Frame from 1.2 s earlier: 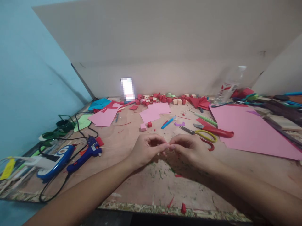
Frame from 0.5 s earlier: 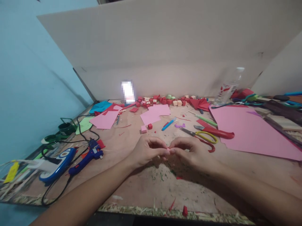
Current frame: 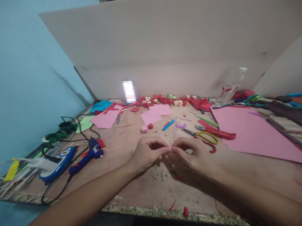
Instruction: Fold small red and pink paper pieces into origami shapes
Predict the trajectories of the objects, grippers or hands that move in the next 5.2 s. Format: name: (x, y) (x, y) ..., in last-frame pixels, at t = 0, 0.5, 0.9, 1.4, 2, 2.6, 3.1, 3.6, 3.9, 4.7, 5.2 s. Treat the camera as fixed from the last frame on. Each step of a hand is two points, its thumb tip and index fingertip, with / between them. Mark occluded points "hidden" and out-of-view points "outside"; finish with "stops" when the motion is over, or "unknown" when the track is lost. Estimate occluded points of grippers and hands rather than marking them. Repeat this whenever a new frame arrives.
small folded pink paper piece: (171, 148) (171, 149) (171, 148) (169, 148) (170, 147) (170, 150) (168, 145) (169, 144) (169, 140) (170, 143) (174, 137)
left hand: (173, 150)/(170, 149) (173, 149)/(170, 151) (172, 149)/(170, 151) (170, 149)/(170, 150) (170, 146)/(168, 146) (173, 151)/(170, 151) (169, 147)/(169, 148) (168, 145)/(170, 144) (168, 143)/(167, 142) (169, 144)/(171, 145) (148, 132)/(148, 122)
right hand: (172, 146)/(171, 152) (173, 148)/(170, 155) (174, 149)/(169, 156) (172, 150)/(169, 152) (171, 147)/(168, 150) (169, 150)/(171, 153) (168, 146)/(167, 146) (169, 144)/(170, 145) (172, 140)/(171, 138) (169, 146)/(169, 143) (172, 136)/(173, 135)

